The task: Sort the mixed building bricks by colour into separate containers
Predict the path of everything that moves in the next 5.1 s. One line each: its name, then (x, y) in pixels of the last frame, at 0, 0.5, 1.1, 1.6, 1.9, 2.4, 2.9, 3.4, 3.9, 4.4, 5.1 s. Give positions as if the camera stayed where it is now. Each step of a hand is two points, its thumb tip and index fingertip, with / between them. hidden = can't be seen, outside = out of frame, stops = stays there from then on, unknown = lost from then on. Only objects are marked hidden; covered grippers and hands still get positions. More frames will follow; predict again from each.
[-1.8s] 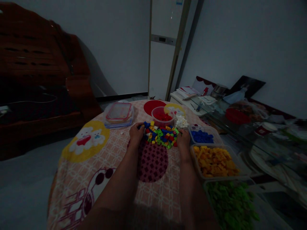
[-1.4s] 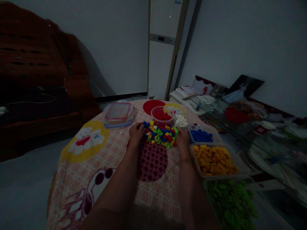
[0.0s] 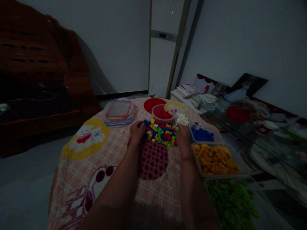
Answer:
blue square brick: hidden hidden hidden (156, 161) (160, 166) stops
right hand: (177, 131)/(175, 125) (177, 133)/(175, 131) (172, 132)/(171, 130) (170, 134)/(168, 136) (174, 131)/(172, 132) (169, 136)/(165, 135) (175, 130)/(173, 129) (191, 127)/(190, 123) (175, 133)/(171, 131) (175, 133)/(173, 131) (191, 126)/(191, 122)

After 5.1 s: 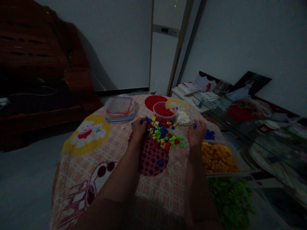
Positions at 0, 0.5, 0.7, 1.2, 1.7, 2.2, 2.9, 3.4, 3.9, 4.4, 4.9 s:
small white brick: hidden hidden hidden hidden hidden hidden hidden hidden (174, 125) (180, 120) hidden
left hand: (145, 122)/(146, 119) (145, 122)/(146, 118) (147, 121)/(147, 117) (156, 125)/(157, 125) (149, 119)/(151, 120) (144, 120)/(142, 118) (154, 125)/(156, 123) (161, 130)/(162, 128) (160, 127)/(160, 127) (158, 127)/(159, 125) (159, 129)/(161, 126)
right hand: (192, 124)/(192, 120) (156, 132)/(153, 127) (159, 135)/(158, 134) (168, 130)/(167, 134) (173, 129)/(170, 131) (173, 129)/(170, 132) (169, 130)/(164, 129) (167, 131)/(164, 135) (175, 125)/(172, 126) (180, 123)/(180, 118) (170, 126)/(167, 124)

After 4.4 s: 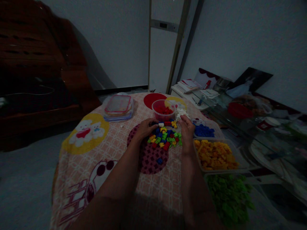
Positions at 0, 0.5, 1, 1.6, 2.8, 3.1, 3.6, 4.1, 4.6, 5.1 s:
left hand: (158, 125)/(158, 123) (158, 127)/(160, 125) (158, 128)/(163, 127) (158, 128)/(161, 127) (151, 122)/(154, 119) (149, 122)/(151, 118) (149, 122)/(151, 119) (148, 120)/(149, 118) (146, 120)/(147, 118) (146, 121)/(147, 119)
right hand: (180, 121)/(179, 116) (169, 124)/(166, 122) (164, 126)/(162, 124) (168, 130)/(166, 131) (172, 121)/(169, 120) (157, 133)/(153, 133) (156, 132)/(153, 132) (160, 131)/(158, 133) (156, 135)/(155, 137) (152, 137)/(152, 135)

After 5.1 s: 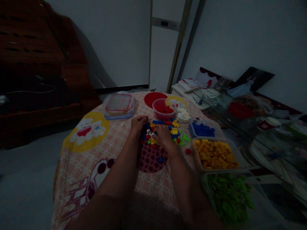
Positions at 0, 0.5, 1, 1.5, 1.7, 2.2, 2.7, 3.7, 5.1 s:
small white brick: hidden hidden (156, 128) (182, 117) hidden hidden hidden hidden hidden
left hand: (146, 119)/(148, 117) (146, 119)/(148, 117) (147, 119)/(148, 117) (147, 119)/(148, 118) (147, 119)/(148, 118) (147, 119)/(148, 118) (147, 120)/(148, 118) (123, 124)/(122, 122) (147, 121)/(147, 122)
right hand: (152, 136)/(152, 134) (154, 138)/(153, 135) (157, 131)/(158, 129) (184, 119)/(188, 113) (183, 118)/(187, 112) (156, 126)/(152, 124) (151, 134)/(149, 132) (153, 134)/(149, 132) (180, 120)/(180, 118)

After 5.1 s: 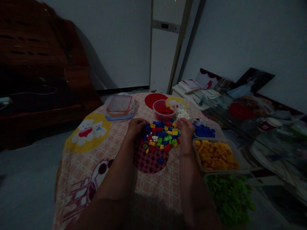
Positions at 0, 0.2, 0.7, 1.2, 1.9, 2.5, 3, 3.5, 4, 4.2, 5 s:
white rectangular brick: (155, 138) (155, 138) (155, 138) (155, 138) (155, 138) (155, 138) (157, 133) (169, 124) (181, 117) hidden hidden
left hand: (148, 122)/(147, 123) (148, 119)/(148, 118) (158, 123)/(159, 117) (156, 121)/(158, 116) (146, 121)/(146, 120) stops
right hand: (180, 121)/(180, 119) (174, 122)/(173, 120) (158, 125)/(157, 123) (159, 124)/(157, 124) (181, 118)/(183, 114) (153, 135)/(151, 135) (156, 135)/(154, 135) (168, 123)/(169, 122) (184, 118)/(188, 113) (185, 117)/(188, 112) (157, 139)/(154, 140)

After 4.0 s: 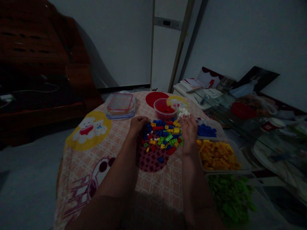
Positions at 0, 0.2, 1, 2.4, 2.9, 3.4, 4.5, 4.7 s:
small white brick: hidden hidden hidden (166, 127) (181, 116) hidden hidden hidden
right hand: (186, 117)/(190, 112) (186, 117)/(190, 111) (158, 138)/(155, 139) (166, 127)/(167, 126) (182, 117)/(186, 114) (157, 129)/(156, 130) (155, 138)/(154, 139) (155, 133)/(155, 135)

